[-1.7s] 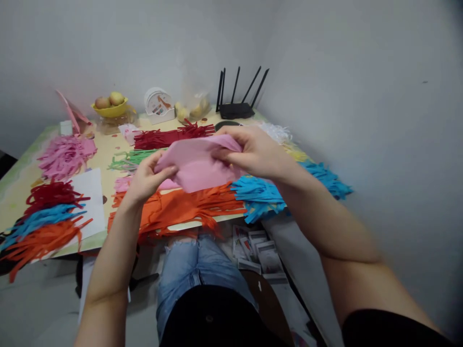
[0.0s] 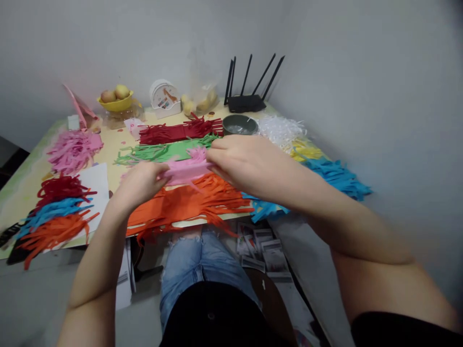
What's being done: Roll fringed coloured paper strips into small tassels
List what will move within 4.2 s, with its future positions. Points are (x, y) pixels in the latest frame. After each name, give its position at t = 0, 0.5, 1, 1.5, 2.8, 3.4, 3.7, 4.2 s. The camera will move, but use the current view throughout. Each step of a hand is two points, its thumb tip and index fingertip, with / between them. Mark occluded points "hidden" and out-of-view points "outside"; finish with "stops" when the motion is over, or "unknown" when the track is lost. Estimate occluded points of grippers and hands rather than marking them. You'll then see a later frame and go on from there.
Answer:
pink fringed paper strip: (188, 173) (188, 172) (180, 171) (180, 172) (178, 175) (179, 176) (178, 176) (180, 183)
left hand: (172, 179)/(170, 179) (178, 173)/(170, 181) (154, 176)/(160, 175) (162, 176)/(159, 185) (152, 179)/(157, 181) (165, 183)/(162, 186) (164, 182)/(164, 177) (162, 190)/(162, 195)
right hand: (212, 163)/(215, 170) (204, 170)/(212, 171) (211, 164)/(204, 166) (205, 162)/(202, 172) (200, 166)/(194, 171) (193, 170)/(197, 171) (194, 171)/(188, 169) (202, 181)/(195, 183)

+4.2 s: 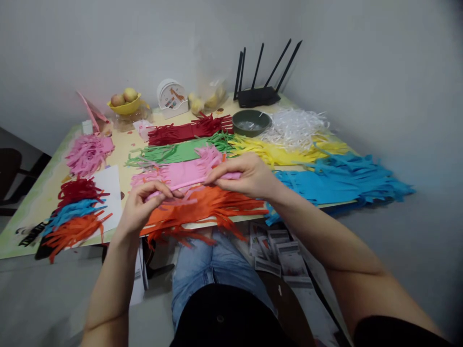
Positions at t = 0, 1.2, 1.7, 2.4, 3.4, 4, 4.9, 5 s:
pink fringed paper strip: (188, 186) (187, 178) (183, 151) (181, 167) (188, 172) (181, 200) (185, 200) (185, 201)
left hand: (170, 193)/(171, 198) (178, 176)/(185, 173) (167, 136)/(169, 137) (178, 147)/(173, 150) (183, 159)/(181, 162) (181, 185)/(182, 186) (184, 189)/(179, 189) (181, 190)/(179, 190)
right hand: (211, 183)/(204, 186) (185, 181)/(181, 182) (187, 134)/(184, 135) (240, 129)/(244, 126) (189, 163)/(183, 160) (181, 189)/(183, 184) (181, 185)/(183, 183) (181, 189)/(182, 187)

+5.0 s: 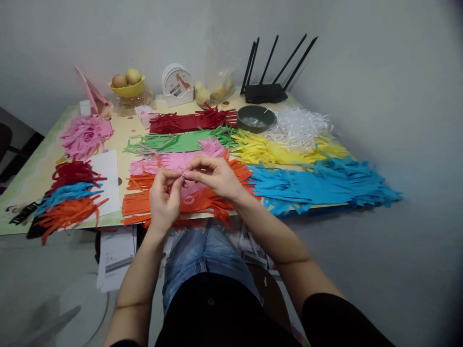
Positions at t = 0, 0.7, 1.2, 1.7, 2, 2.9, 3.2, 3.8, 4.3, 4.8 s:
pink fringed paper strip: (188, 188) (167, 209) (135, 187) (73, 170) (80, 164) stops
pink fringed paper strip: (174, 161) (174, 161) (174, 161) (174, 161) (177, 162) (184, 156) (183, 159) (182, 168) (180, 181) (188, 174)
left hand: (184, 177)/(181, 178) (167, 188)/(170, 188) (122, 168)/(122, 167) (96, 171)/(93, 171) (153, 160)/(154, 159) (169, 150)/(170, 150) unknown
right hand: (184, 176)/(184, 175) (163, 185)/(166, 192) (158, 152)/(157, 147) (199, 162)/(196, 162) (201, 171)/(197, 171) (184, 166)/(181, 163) unknown

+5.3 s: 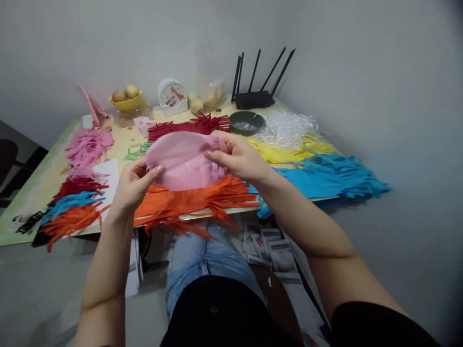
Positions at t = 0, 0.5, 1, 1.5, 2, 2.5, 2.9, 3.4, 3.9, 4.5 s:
pink fringed paper strip: (184, 161) (185, 172) (186, 169) (202, 169) (199, 171) (195, 168) (205, 174) (193, 169) (192, 176) (191, 174)
left hand: (163, 168)/(159, 162) (159, 173)/(154, 180) (169, 177)/(161, 172) (193, 179)/(181, 178) (180, 185)/(183, 162) (162, 167)/(158, 170) (200, 179)/(195, 173) (182, 174)/(166, 172) (175, 177)/(159, 184) (168, 185)/(169, 193)
right hand: (202, 154)/(207, 155) (221, 164)/(209, 173) (213, 168)/(205, 174) (208, 175)/(197, 164) (202, 169)/(211, 170) (210, 162)/(210, 161) (209, 169)/(203, 171) (209, 165)/(209, 164) (210, 168)/(207, 166) (216, 169)/(218, 176)

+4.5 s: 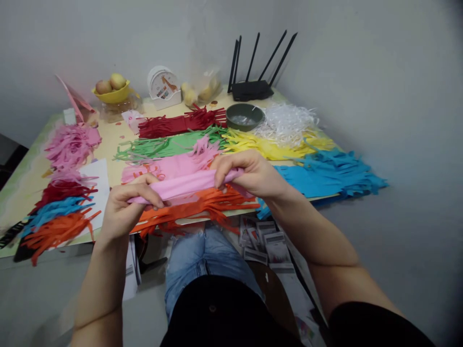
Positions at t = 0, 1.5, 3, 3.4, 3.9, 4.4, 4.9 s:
pink fringed paper strip: (187, 184) (183, 179) (191, 190) (188, 170) (188, 159) (177, 138) (176, 156)
left hand: (160, 201)/(162, 208) (158, 187)/(161, 193) (184, 192)/(188, 192) (175, 177)/(185, 174) (182, 147)/(182, 143) (159, 114)/(159, 119) (176, 136)/(174, 145)
right hand: (216, 180)/(218, 188) (208, 174)/(203, 179) (211, 191)/(198, 197) (197, 170)/(189, 170) (186, 148)/(181, 148) (202, 99)/(196, 102) (229, 121)/(233, 117)

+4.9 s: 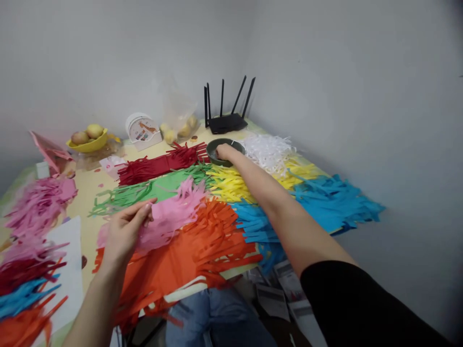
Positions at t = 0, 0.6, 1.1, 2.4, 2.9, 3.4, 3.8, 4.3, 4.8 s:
pink fringed paper strip: (156, 227) (162, 233) (168, 219) (167, 236) (156, 257) (150, 275) (149, 280) (148, 275) (146, 295)
left hand: (153, 204)/(153, 211) (162, 206)/(159, 206) (170, 195)/(167, 194) (164, 223)/(159, 216) (151, 236)/(148, 231) (144, 256)/(145, 253) (144, 264)/(144, 262) (144, 264)/(143, 262) (136, 280)/(133, 268)
right hand: (214, 159)/(216, 154) (205, 157)/(206, 158) (170, 197)/(170, 197) (162, 209)/(168, 207) (147, 239)/(157, 226) (142, 255)/(148, 247) (139, 268)/(145, 262) (140, 264)/(144, 257) (133, 278)/(135, 285)

